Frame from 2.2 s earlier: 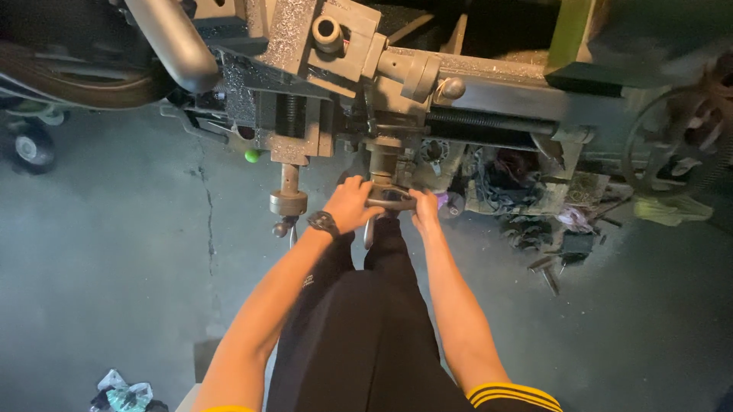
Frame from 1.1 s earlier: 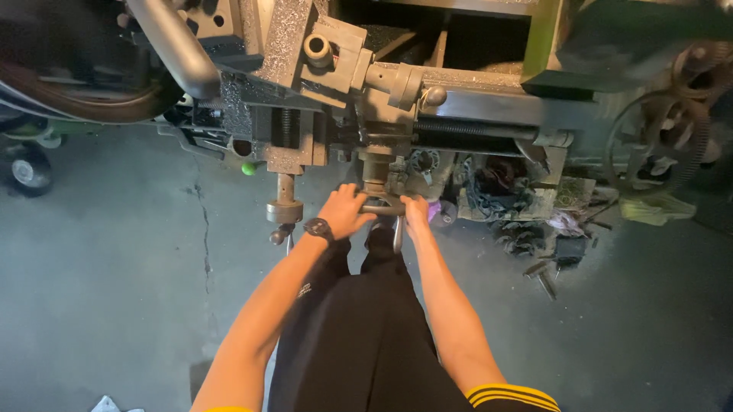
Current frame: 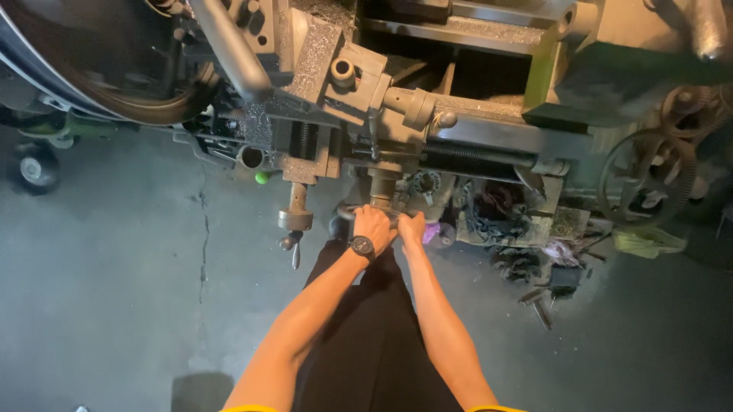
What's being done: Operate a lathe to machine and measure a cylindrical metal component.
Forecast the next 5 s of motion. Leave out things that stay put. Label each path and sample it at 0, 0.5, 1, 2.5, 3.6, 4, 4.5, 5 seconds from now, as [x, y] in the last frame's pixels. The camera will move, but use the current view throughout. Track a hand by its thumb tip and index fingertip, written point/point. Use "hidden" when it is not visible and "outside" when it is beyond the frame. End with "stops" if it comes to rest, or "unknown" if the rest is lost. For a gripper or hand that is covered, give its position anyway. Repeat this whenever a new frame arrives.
large spoked carriage handwheel: [377, 216] [380, 218] [379, 216] [379, 222] [386, 235] stops
long steel tool-post locking lever: [233, 48] [233, 48] [233, 48] [233, 48] [233, 48] [244, 62] [258, 61] [393, 30]
left hand: [395, 231]/[376, 218] [381, 228]/[367, 218] [396, 228]/[381, 218] [405, 242]/[383, 230] [270, 204]/[275, 195] [215, 191]/[224, 183] [206, 185]/[215, 180] [219, 173]/[230, 165]
right hand: [403, 214]/[414, 211] [408, 216]/[415, 210] [400, 207]/[410, 209] [369, 236]/[366, 230] [417, 223]/[412, 218] [282, 153]/[322, 140] [306, 138]/[332, 113] [388, 93]/[417, 67]

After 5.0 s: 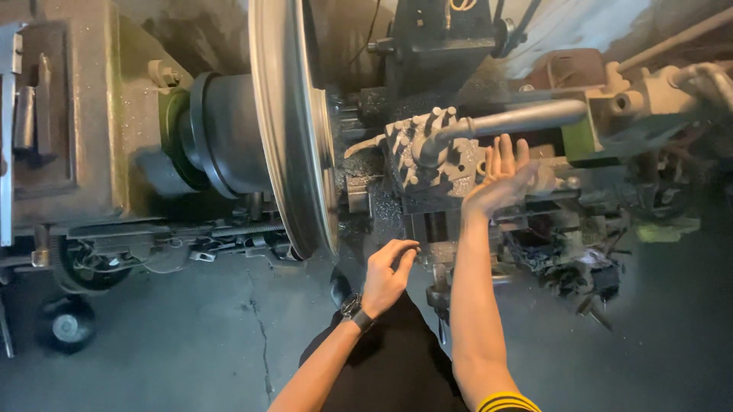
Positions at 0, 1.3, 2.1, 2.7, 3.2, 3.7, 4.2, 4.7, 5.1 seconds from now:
large spoked carriage handwheel: [487, 278] [487, 278] [487, 278] [487, 278] [459, 263] [471, 278] [474, 274] [459, 289] [454, 273]
cross-slide ball crank with dial: [440, 306] [440, 306] [417, 301] [402, 305] [415, 298] [417, 317] [415, 315] [417, 319] [404, 318]
long steel tool-post locking lever: [515, 119] [468, 145] [443, 165] stops
left hand: [415, 253]/[418, 244] [390, 330]/[395, 318] [440, 305]/[395, 292] [404, 320]/[403, 318] [434, 317]/[432, 316] [446, 327]/[446, 331] [420, 343]/[407, 329] [410, 324]/[401, 320] [425, 326]/[422, 330]
right hand: [539, 160]/[526, 139] [458, 163]/[494, 158] [465, 292]/[461, 292] [474, 293]/[471, 296] [441, 287]/[434, 291] [438, 292]/[439, 293] [454, 296]/[447, 309] [457, 290]/[457, 287] [487, 277]/[490, 278]

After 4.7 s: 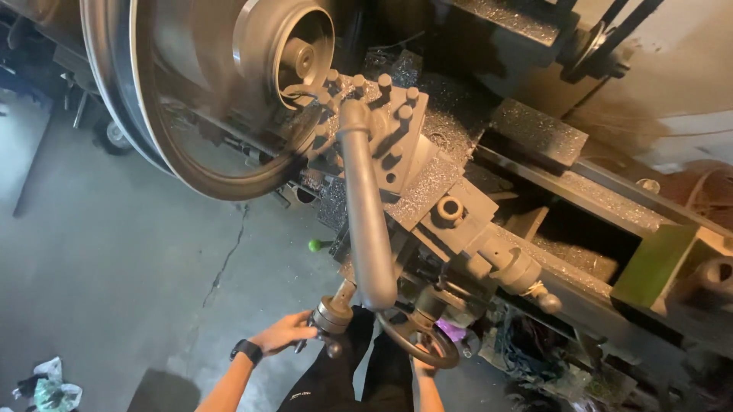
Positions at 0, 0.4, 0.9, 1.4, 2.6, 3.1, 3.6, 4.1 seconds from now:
large spoked carriage handwheel: [417, 335] [416, 319] [420, 319] [413, 318] stops
cross-slide ball crank with dial: [326, 328] [328, 317] [328, 316] [324, 311] stops
left hand: [315, 328]/[320, 317] [339, 339]/[336, 340] [308, 312]/[344, 308] [321, 331]/[337, 312] [346, 330]/[320, 294] [346, 334]/[329, 302] [349, 327]/[316, 297] [348, 328]/[315, 296]
right hand: [417, 334]/[420, 332] [444, 350]/[448, 354] [452, 336]/[458, 335] [433, 318]/[462, 341] [437, 321]/[458, 329] [432, 320]/[457, 331] [432, 319]/[453, 330] [438, 319]/[439, 319]

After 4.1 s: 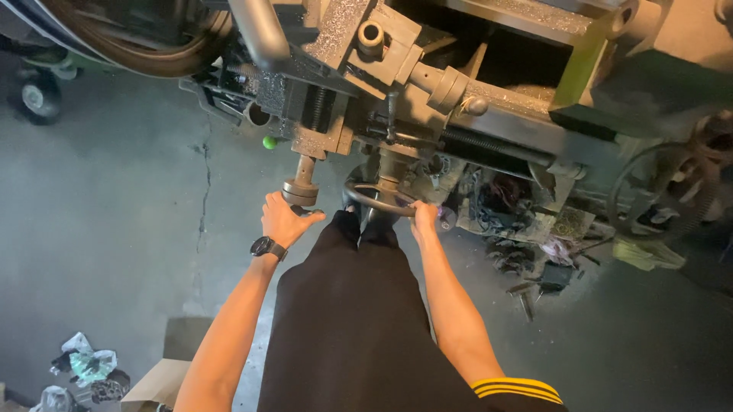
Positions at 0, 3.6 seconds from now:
large spoked carriage handwheel: [385, 200] [411, 201]
cross-slide ball crank with dial: [298, 205] [328, 205]
long steel tool-post locking lever: [259, 27] [224, 57]
steel T-handle wrench: [392, 118] [443, 59]
left hand: [323, 217]/[284, 198] [325, 160]/[330, 141]
right hand: [413, 202]/[415, 202] [459, 76]/[454, 58]

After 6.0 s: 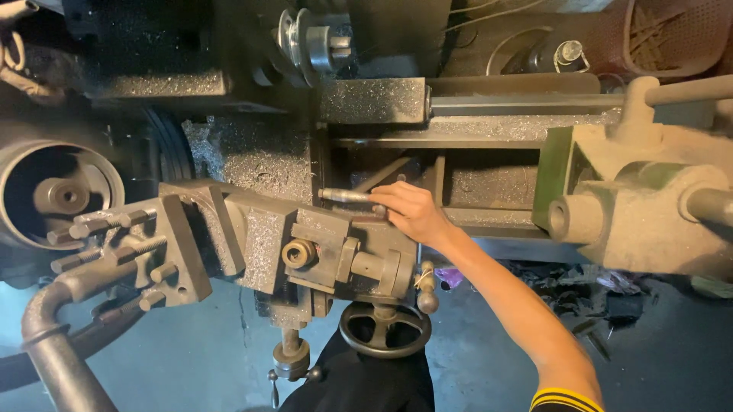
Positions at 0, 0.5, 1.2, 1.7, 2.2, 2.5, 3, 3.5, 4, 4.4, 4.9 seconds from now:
large spoked carriage handwheel: [385, 327] [385, 327] [385, 327] [384, 271] [376, 280] [371, 284] [376, 284] stops
cross-slide ball crank with dial: [293, 371] [293, 371] [293, 371] [278, 353] [284, 358] stops
long steel tool-post locking lever: hidden [64, 411] outside stops
steel T-handle wrench: [357, 197] [492, 305] [332, 272] [338, 270] stops
right hand: [385, 209]/[374, 195] [488, 312]/[494, 295] [343, 286]/[338, 272] [420, 264]/[407, 265] [402, 296]/[404, 286] [384, 304]/[399, 291] [391, 310]/[402, 294] [388, 315]/[408, 294] [379, 309]/[401, 290] [401, 313]/[414, 282] [381, 312]/[406, 293]

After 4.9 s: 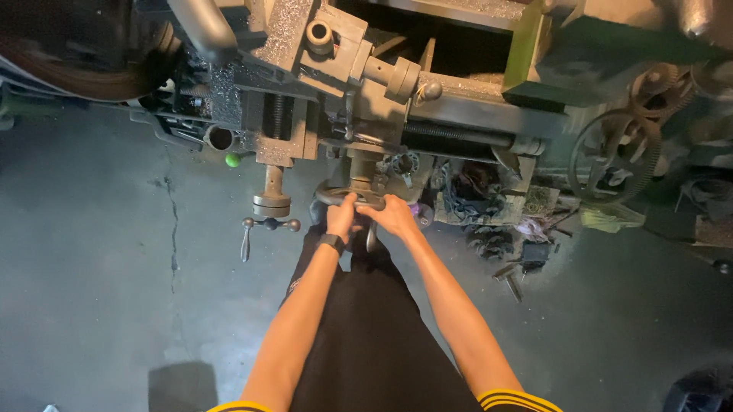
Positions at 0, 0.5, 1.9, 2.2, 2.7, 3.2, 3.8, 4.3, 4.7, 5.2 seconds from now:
large spoked carriage handwheel: [355, 199] [352, 200] [352, 196] [350, 194] [351, 197] [346, 194] [379, 218] [371, 204] [369, 210] [366, 208]
left hand: [352, 194]/[356, 204] [340, 193]/[342, 199] [358, 189]/[319, 190] [346, 186]/[312, 188] [335, 187]/[313, 191] [339, 184]/[308, 189] [290, 247]/[261, 222] [297, 236]/[252, 202] [300, 230]/[255, 205] [298, 233]/[250, 208]
right hand: [359, 211]/[381, 204] [371, 210]/[378, 205] [361, 207]/[380, 200] [360, 208]/[375, 195] [363, 208]/[380, 201] [354, 213]/[371, 191] [328, 223]/[335, 221] [387, 213]/[390, 216] [333, 216]/[340, 216] [403, 195]/[391, 196]

